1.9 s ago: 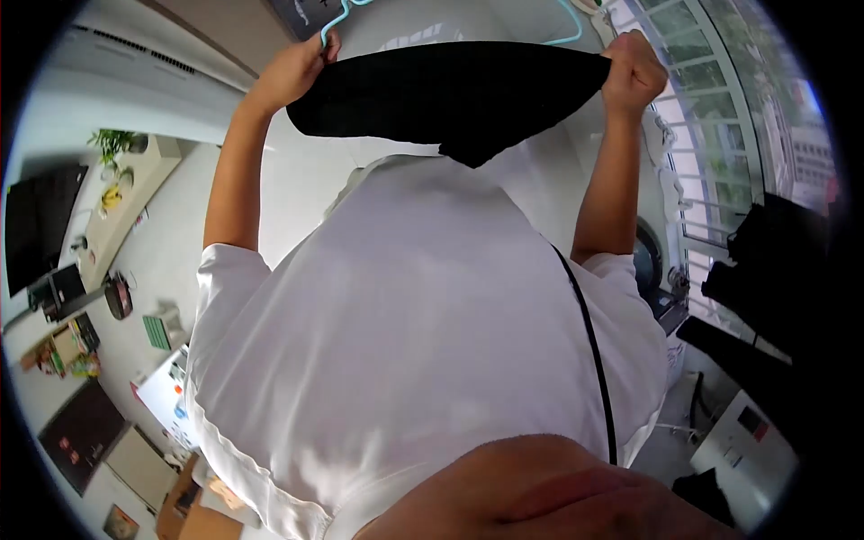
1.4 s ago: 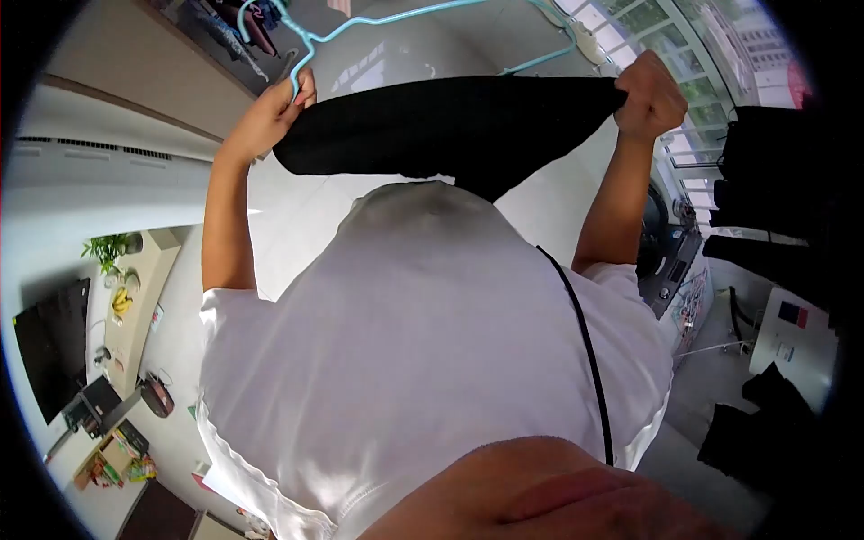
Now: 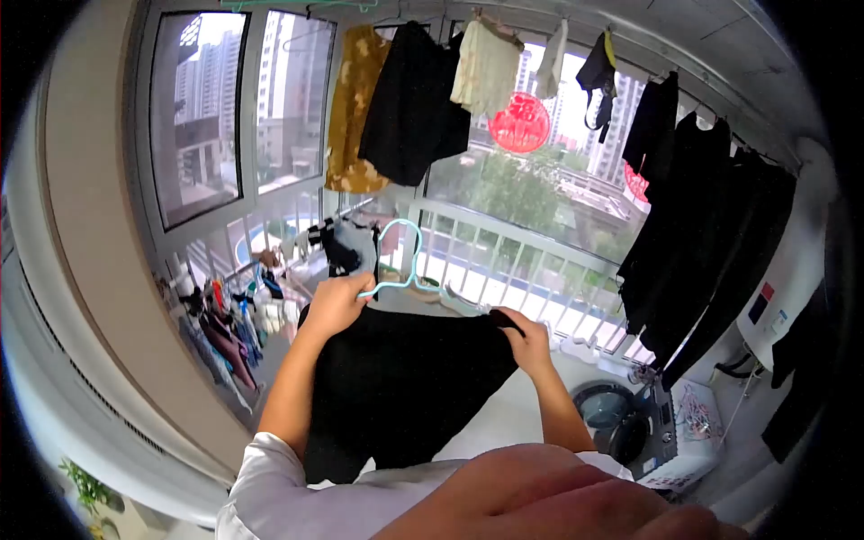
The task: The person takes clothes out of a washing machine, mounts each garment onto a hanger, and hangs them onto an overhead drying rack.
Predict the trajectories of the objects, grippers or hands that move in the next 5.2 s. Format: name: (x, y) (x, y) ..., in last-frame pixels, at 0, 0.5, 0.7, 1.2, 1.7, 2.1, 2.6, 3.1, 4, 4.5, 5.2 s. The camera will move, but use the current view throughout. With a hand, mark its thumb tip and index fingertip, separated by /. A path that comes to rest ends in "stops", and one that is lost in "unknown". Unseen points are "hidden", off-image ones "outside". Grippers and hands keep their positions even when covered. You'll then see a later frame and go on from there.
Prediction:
large black trousers: (402, 385) (430, 266) (432, 185) (351, 88) (359, 125) (279, 183) (279, 183) (279, 183) hidden hidden hidden
light blue plastic hanger: (410, 279) (434, 124) (419, 14) hidden hidden hidden hidden hidden hidden hidden hidden
left hand: (365, 298)/(365, 291) (359, 157)/(348, 131) (389, 173)/(382, 137) (373, 225)/(375, 179) (364, 257)/(372, 210) (251, 176)/(253, 169) (336, 288)/(346, 271) (607, 359)/(623, 341) (619, 451)/(616, 455) (610, 441)/(609, 445) (634, 419)/(632, 421)
right hand: (501, 328)/(497, 310) (539, 170)/(536, 149) (527, 50)/(524, 29) outside outside (263, 105)/(256, 73) (328, 425)/(313, 388) (655, 471)/(672, 449) (603, 463)/(606, 460) (622, 449)/(624, 451) (631, 431)/(629, 429)

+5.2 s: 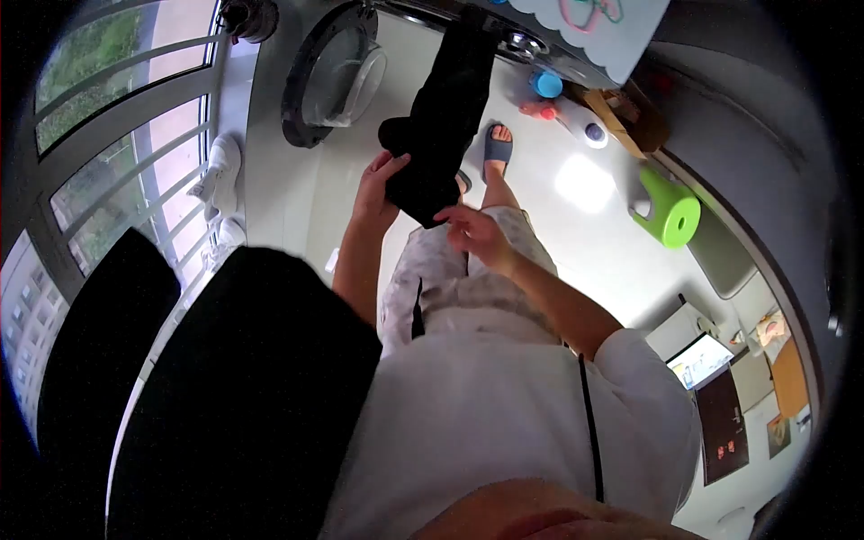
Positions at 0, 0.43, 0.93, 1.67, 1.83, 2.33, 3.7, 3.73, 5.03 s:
small black trousers: (440, 128) (455, 190) (444, 161) (507, 258) (491, 251) (459, 269) (441, 258) (442, 260) (419, 323)
left hand: (405, 159)/(407, 146) (421, 279)/(429, 260) (391, 239)/(393, 233) (448, 279)/(451, 252) (436, 287)/(445, 267) (418, 303)/(426, 281) (407, 287)/(422, 266) (407, 287)/(424, 266) (402, 356)/(379, 329)
right hand: (451, 235)/(438, 212) (449, 150)/(435, 150) (477, 186)/(466, 180) (452, 388)/(427, 374) (500, 386)/(476, 377) outside outside outside outside

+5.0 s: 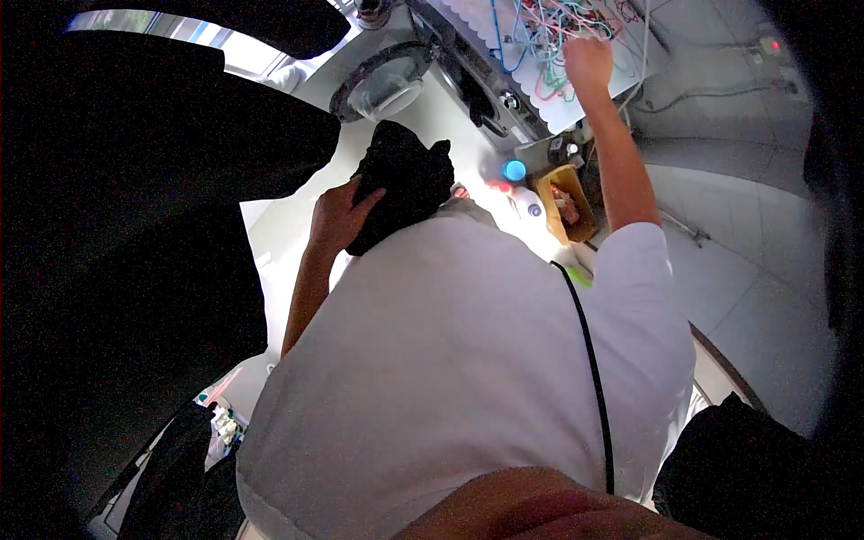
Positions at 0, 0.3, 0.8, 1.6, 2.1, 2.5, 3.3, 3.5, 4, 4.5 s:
small black trousers: (401, 180) (397, 180) (385, 182) (385, 174) (369, 160) (376, 252) (351, 431) (369, 462) (424, 475) (499, 469)
metal clip hanger: hidden hidden hidden hidden (463, 125) (466, 160) (483, 419) (436, 430) hidden hidden
left hand: (381, 191)/(365, 184) (376, 192)/(360, 184) (367, 192)/(354, 186) (367, 184)/(354, 181) (331, 209)/(304, 190) (325, 285)/(307, 266) (363, 438)/(354, 420) (389, 504)/(384, 483) (369, 504)/(365, 475) (482, 463)/(489, 454)
right hand: (570, 50)/(571, 52) (557, 30)/(558, 24) (541, 16)/(540, 16) (564, 5)/outside (458, 123)/(445, 104) (442, 198)/(433, 187) (455, 415)/(473, 399) (403, 436)/(427, 409) (504, 499)/(512, 487) (551, 497)/(546, 486)

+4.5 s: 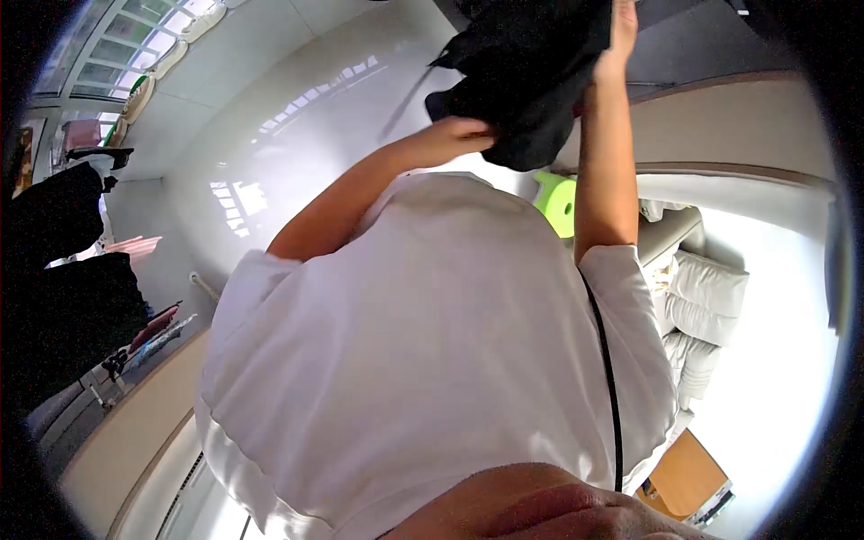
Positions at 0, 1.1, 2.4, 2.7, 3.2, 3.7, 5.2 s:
small black trousers: (527, 74) (362, 124) (257, 149) (251, 150) (220, 147) (254, 150) (260, 68)
metal clip hanger: hidden (480, 37) (331, 140) (351, 129) (346, 171) (356, 166) (414, 114)
left hand: (489, 143)/(496, 138) (349, 133)/(349, 128) (248, 115)/(244, 98) (240, 97)/(235, 87) (233, 137)/(220, 115) (265, 123)/(253, 109) (264, 39)/(253, 18)
right hand: outside (416, 59)/(416, 78) (310, 178)/(310, 170) (310, 181)/(310, 176) (315, 221)/(315, 219) (329, 213)/(328, 213) (370, 137)/(379, 144)

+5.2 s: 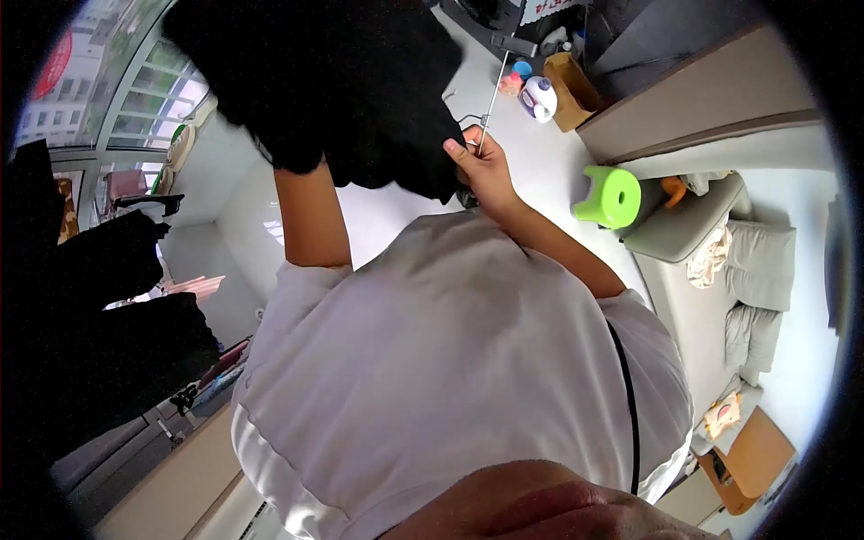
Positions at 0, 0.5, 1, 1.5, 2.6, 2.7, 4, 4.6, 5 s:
small black trousers: (337, 88) (427, 131) (421, 157) (412, 143) (411, 128) (399, 130) (374, 184) (397, 172) (395, 185)
metal clip hanger: (486, 119) (491, 138) (492, 119) (463, 58) (499, 59) (496, 76) (358, 142) (369, 131) (416, 151)
left hand: (341, 59)/(320, 42) (383, 44)/(400, 39) (405, 114)/(414, 103) (394, 167)/(384, 146) (322, 117)/(312, 111) (319, 103)/(307, 91) (343, 165)/(336, 147) (359, 144)/(346, 133) (357, 175)/(343, 158)
right hand: (450, 144)/(459, 150) (464, 151)/(468, 153) (459, 127)/(455, 87) (455, 101)/(451, 81) (516, 105)/(522, 76) (509, 108)/(514, 90) (370, 139)/(358, 124) (377, 126)/(364, 115) (487, 65)/(467, 44)

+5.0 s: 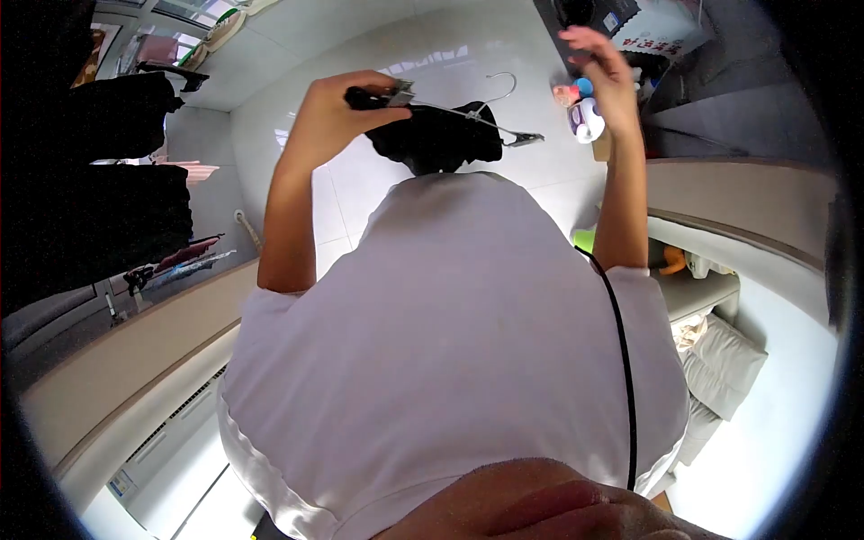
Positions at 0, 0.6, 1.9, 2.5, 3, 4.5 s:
small black trousers: (435, 138) (382, 148) (316, 161) (332, 167) (327, 160) (307, 151)
metal clip hanger: (470, 115) (385, 89) (284, 112) (296, 126) (289, 131) (301, 113)
left hand: (402, 112)/(394, 90) (288, 124)/(278, 105) (238, 155)/(231, 142) (311, 133)/(296, 106) (294, 133)/(293, 113) (276, 93)/(292, 79)
right hand: (569, 68)/(561, 40) (457, 154)/(444, 106) (330, 108)/(349, 88) (317, 123)/(331, 110) (347, 124)/(343, 102) (303, 112)/(296, 94)

